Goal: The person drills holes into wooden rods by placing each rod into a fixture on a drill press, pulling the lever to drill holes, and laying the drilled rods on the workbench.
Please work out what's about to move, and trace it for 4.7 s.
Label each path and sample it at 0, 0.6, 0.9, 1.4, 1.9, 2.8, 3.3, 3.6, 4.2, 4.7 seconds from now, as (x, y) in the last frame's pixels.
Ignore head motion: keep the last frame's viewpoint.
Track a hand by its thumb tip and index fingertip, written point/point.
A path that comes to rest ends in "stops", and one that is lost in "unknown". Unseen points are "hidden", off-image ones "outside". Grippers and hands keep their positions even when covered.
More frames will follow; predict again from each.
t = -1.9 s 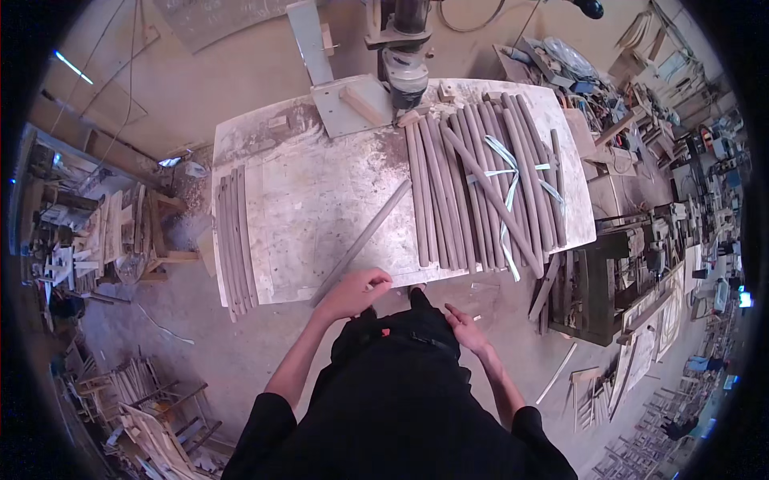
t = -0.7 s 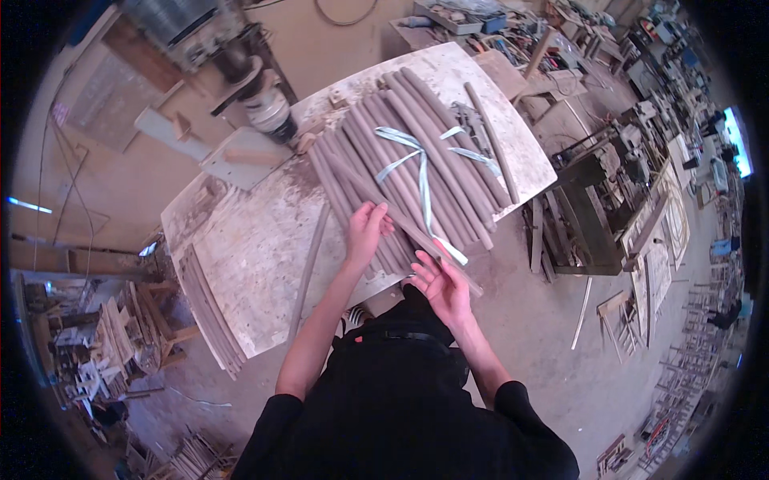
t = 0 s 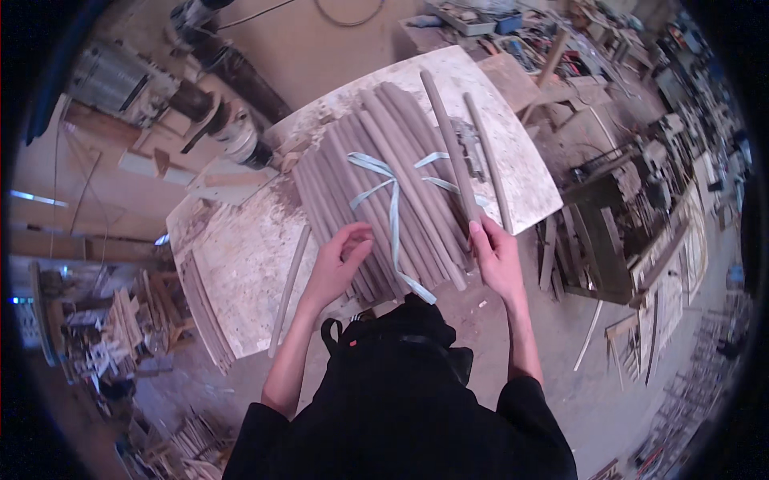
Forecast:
curved wooden rod: (288, 288) (288, 288) (288, 288) (287, 290) (294, 291) (294, 297) (294, 297) (294, 297) (255, 316) (208, 354)
curved wooden rod: (454, 154) (420, 147) (416, 146) (416, 146) (416, 146) (416, 146) (416, 146) (416, 146) (416, 146) hidden
left hand: (368, 246)/(370, 231) (286, 306)/(288, 299) (272, 313)/(267, 307) (277, 335)/(263, 328) (286, 335)/(273, 330) (243, 359)/(240, 362) (240, 355)/(237, 359) (239, 352)/(234, 355) (240, 368)/(234, 360) (201, 380)/(202, 374)
right hand: (473, 226)/(466, 228) (446, 222)/(458, 209) (509, 257)/(514, 233) (495, 233)/(500, 213) (344, 239)/(347, 237) (319, 261)/(323, 259) (325, 299)/(324, 292) (325, 297)/(325, 290) outside outside

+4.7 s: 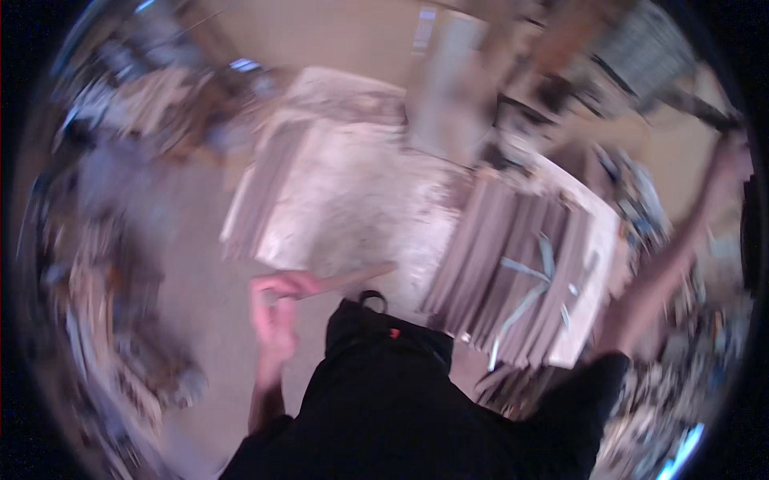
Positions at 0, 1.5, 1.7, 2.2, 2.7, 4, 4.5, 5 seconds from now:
curved wooden rod: (330, 283) (312, 273) (300, 274) (412, 144) (464, 133) (461, 117) stops
wrapped drill press lever with black knob: (703, 110) (639, 170) (617, 180) (625, 148) (625, 156) hidden hidden hidden
left hand: (290, 301)/(291, 290) (268, 252)/(267, 259) (240, 255)/(253, 270) (384, 90)/(378, 126) (470, 127)/(461, 112) (468, 122)/(446, 85) (476, 129)/(455, 88) (485, 125)/(459, 89)
right hand: (712, 110)/(720, 110) (634, 178)/(629, 186) (635, 191)/(633, 198) (621, 168)/(606, 178) (625, 182)/(609, 182) (499, 189)/(494, 189) (474, 163)/(471, 165) (485, 154)/(471, 154)

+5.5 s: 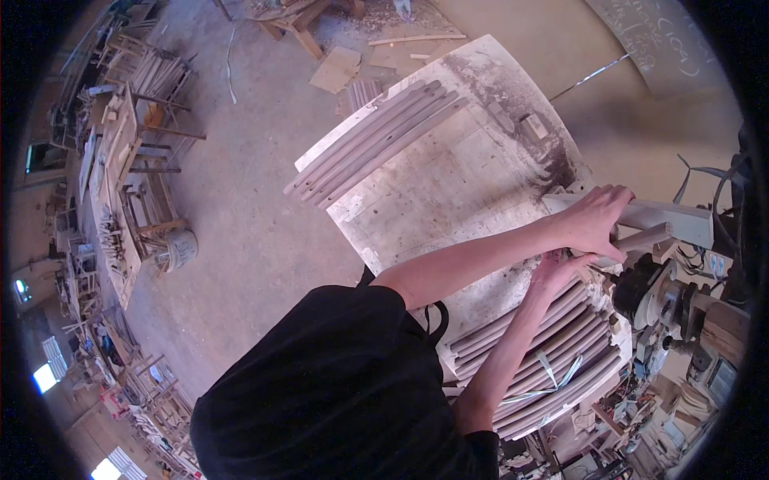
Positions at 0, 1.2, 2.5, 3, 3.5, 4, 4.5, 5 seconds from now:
left hand: (619, 260)/(628, 202) (587, 247)/(594, 182) (585, 249)/(574, 176) (573, 251)/(564, 184) (571, 249)/(556, 180) (580, 244)/(560, 181) (580, 237)/(559, 182) (580, 252)/(563, 183)
right hand: (597, 261)/(585, 238) (575, 252)/(565, 238) (568, 254)/(565, 252) (569, 270)/(561, 252) (565, 261)/(557, 241) (567, 250)/(570, 246) (564, 248)/(570, 250) (562, 246)/(565, 239)

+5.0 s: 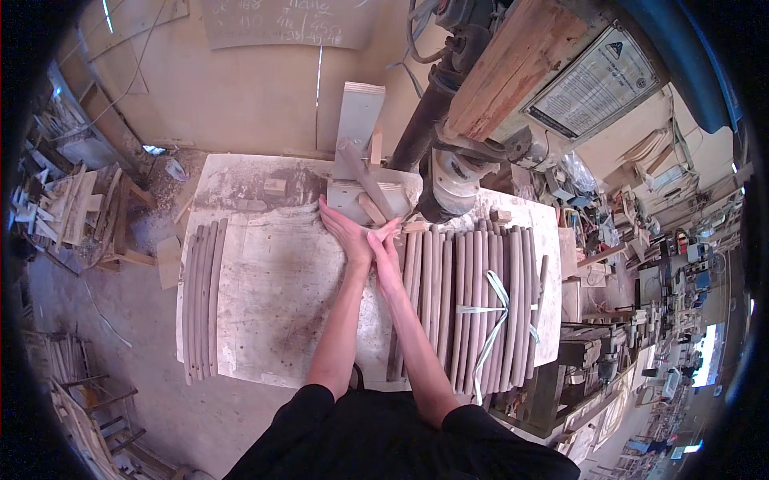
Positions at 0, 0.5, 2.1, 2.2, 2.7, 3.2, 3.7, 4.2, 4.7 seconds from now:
wrapped drill press lever with black knob: hidden hidden hidden hidden hidden hidden hidden (638, 115) (640, 140)
right hand: (372, 234)/(383, 222) (378, 233)/(392, 224) (564, 65)/(555, 59) (573, 60)/(563, 54) (589, 36)/(578, 27) (632, 30)/(619, 17) (680, 70)/(672, 56) (698, 112)/(691, 110) (707, 164)/(691, 162)

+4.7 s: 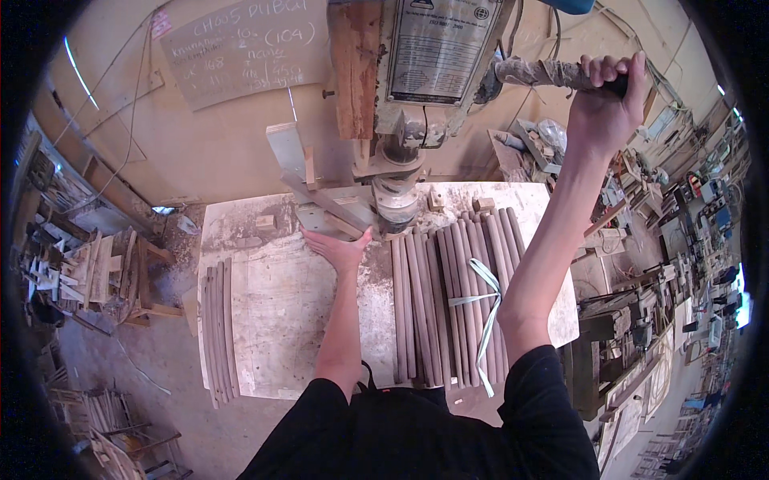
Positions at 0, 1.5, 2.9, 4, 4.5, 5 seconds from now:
wrapped drill press lever with black knob: (555, 74) (556, 114) (530, 97) (530, 99) (550, 112) (624, 39)
right hand: (643, 64)/(623, 71) (641, 158)/(605, 156) (546, 85)/(566, 115) (551, 85)/(568, 114) (593, 115)/(592, 117) (647, 30)/(642, 37)

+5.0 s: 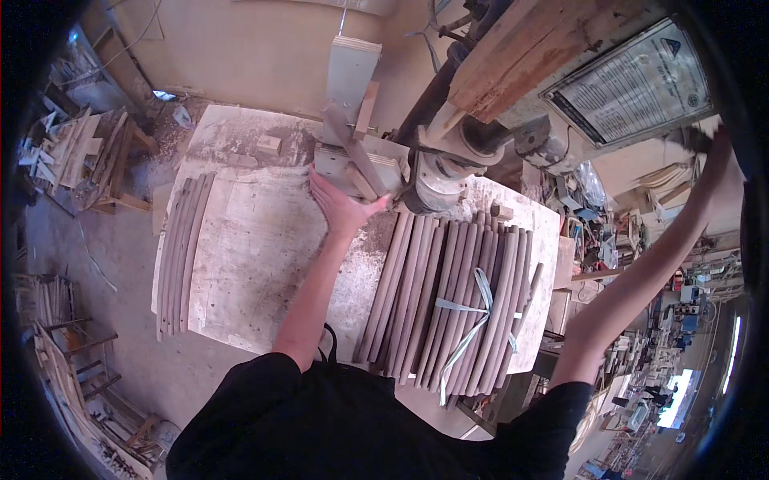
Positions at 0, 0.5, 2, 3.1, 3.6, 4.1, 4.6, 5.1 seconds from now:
curved wooden rod: (359, 157) (359, 157) (336, 324) (245, 339) (328, 345) (329, 315) (360, 237) (365, 187)
wrapped drill press lever with black knob: (697, 139) (534, 152) (529, 134) stops
left hand: (378, 196)/(306, 171) (360, 195)/(289, 173) (304, 356)/(319, 343) (265, 316)/(273, 329) (307, 307)/(288, 267) (308, 275)/(302, 227) (321, 181)/(321, 184) (341, 149)/(332, 140)
right hand: (721, 149)/(712, 149) (518, 161)/(510, 170) (532, 168)/(513, 173) stops

